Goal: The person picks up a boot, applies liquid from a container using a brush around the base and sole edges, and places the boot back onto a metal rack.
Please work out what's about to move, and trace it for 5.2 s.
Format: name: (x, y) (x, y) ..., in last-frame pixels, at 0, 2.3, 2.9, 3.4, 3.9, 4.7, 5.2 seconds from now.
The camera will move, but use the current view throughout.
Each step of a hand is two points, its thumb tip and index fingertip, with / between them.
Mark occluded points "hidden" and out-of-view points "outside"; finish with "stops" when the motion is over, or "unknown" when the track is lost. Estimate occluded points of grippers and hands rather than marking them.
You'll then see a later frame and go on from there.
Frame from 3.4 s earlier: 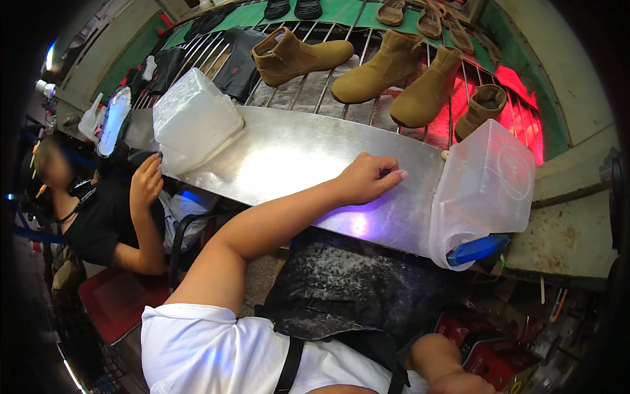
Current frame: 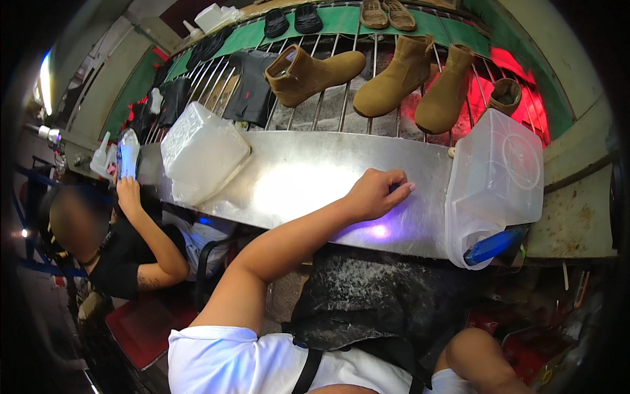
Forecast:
tan suede boot with blue last: (310, 76) (310, 76) (310, 76) (310, 76) (310, 76) (342, 71) (338, 71)
left hand: (410, 188)/(400, 191) (408, 194)/(398, 196) (414, 198)/(400, 197) (412, 197)/(400, 196) (406, 191)/(398, 192) (331, 70)/(315, 70) (312, 37)/(308, 40)

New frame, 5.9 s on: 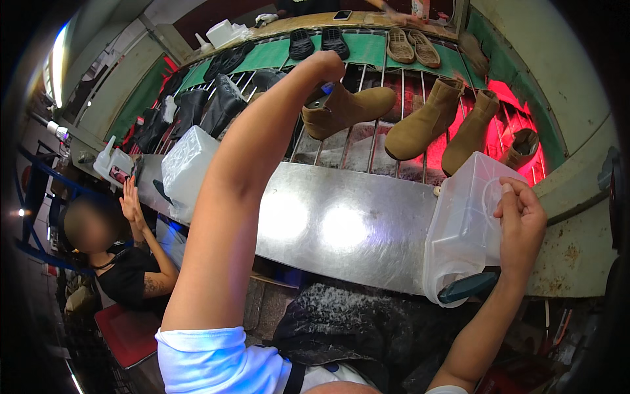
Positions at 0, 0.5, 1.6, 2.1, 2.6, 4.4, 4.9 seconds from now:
black leather boot: (266, 81) (266, 81) (266, 81) (266, 81) (266, 81) (306, 113) (309, 111)
left hand: (336, 72)/(338, 70) (343, 84)/(339, 71) (329, 61)/(325, 61) (335, 73)/(331, 79) (288, 73)/(282, 76) (291, 87)/(278, 95) (305, 86)/(288, 95)

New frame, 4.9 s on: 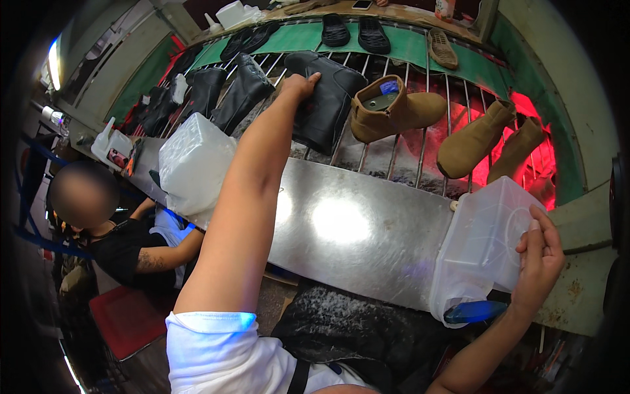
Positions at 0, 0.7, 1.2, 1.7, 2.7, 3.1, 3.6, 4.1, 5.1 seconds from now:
black leather boot: (323, 102) (285, 39) (264, 240) (327, 200) (370, 241) (433, 295) (430, 276) (405, 246) (349, 261)
left hand: (320, 75)/(300, 82) (320, 28)/(297, 23) (346, 156)/(340, 135) (368, 283)/(404, 268) (375, 254)/(447, 208) (390, 264)/(405, 178) (376, 264)/(395, 187) (354, 265)/(365, 190) (341, 281)/(358, 210)
right hand: (534, 224)/(532, 209) (528, 217)/(526, 203) (537, 208)/(533, 196) (537, 216)/(533, 202) (478, 304)/(496, 280) (473, 314)/(485, 308) (464, 310)/(471, 300) (461, 300)/(473, 294) (471, 314)/(476, 301)

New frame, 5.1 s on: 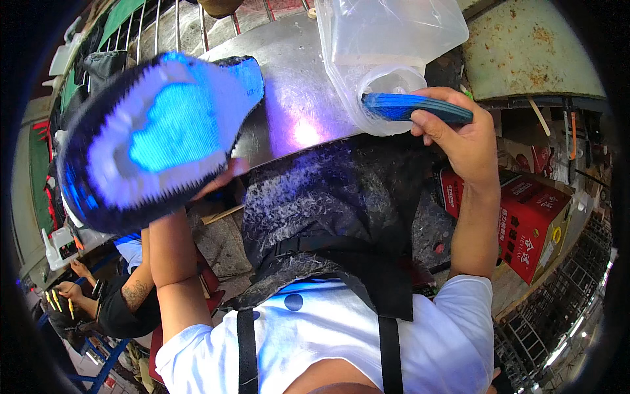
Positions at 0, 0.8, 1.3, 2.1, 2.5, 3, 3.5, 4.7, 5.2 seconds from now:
dark teal glue brush: (416, 108) (294, 153) (296, 157) (296, 161) (304, 147) (297, 110) (294, 157) (334, 279) (356, 251)
black leather boot: (162, 138) (212, 165) (205, 163) (208, 159) (206, 153) (207, 150) (203, 153) (217, 174) (227, 173)
left hand: (232, 165)/(189, 87) (242, 200)/(209, 213) (239, 203)/(208, 215) (241, 211)/(211, 224) (237, 217)/(213, 223) (238, 217)/(207, 226) (240, 210)/(209, 223) (238, 190)/(226, 193) (249, 177)/(233, 167)
right hand: (419, 109)/(417, 93) (333, 161)/(307, 152) (312, 183)/(303, 153) (304, 176)/(294, 156) (303, 157)/(296, 142) (292, 113)/(296, 95) (302, 166)/(293, 141) (331, 303)/(334, 262) (367, 273)/(361, 225)

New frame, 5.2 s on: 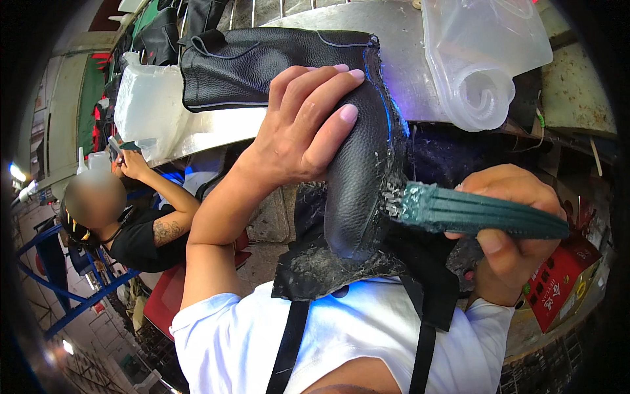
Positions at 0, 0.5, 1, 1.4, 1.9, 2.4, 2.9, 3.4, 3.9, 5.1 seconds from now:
dark teal glue brush: (477, 214) (512, 276) (599, 169) (574, 62) hidden hidden hidden (546, 55) (488, 55) (503, 117)
black leather boot: (340, 113) (359, 96) (387, 35) outside (369, 6) (356, 28) (369, 25) (376, 4) (358, 7) (274, 13)
left hand: (354, 129)/(359, 105) (361, 123)/(381, 50) (385, 96)/outside (395, 52)/outside (396, 71)/outside (369, 113)/outside (367, 107)/outside (364, 77)/outside (361, 54)/outside (309, 92)/(275, 27)
right hand: (481, 238)/(484, 191) (492, 298)/(523, 247) unknown

